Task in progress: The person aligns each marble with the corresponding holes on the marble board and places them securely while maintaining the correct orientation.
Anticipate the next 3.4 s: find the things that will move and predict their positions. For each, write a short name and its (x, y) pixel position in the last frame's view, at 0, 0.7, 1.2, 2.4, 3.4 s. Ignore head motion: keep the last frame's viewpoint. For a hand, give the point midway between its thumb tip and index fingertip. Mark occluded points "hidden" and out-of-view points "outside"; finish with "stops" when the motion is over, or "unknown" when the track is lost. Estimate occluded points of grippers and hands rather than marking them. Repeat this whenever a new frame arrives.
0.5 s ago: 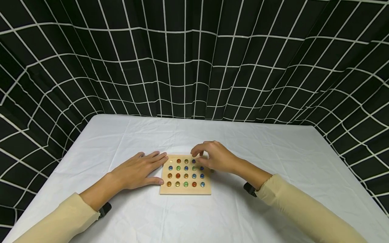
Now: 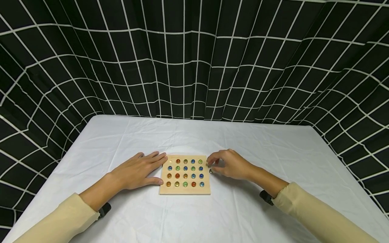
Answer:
small amber glass marble: (211, 171) (210, 171) (210, 171) (187, 156) (169, 159)
right hand: (213, 168) (213, 171) (212, 171) (190, 156) (171, 159)

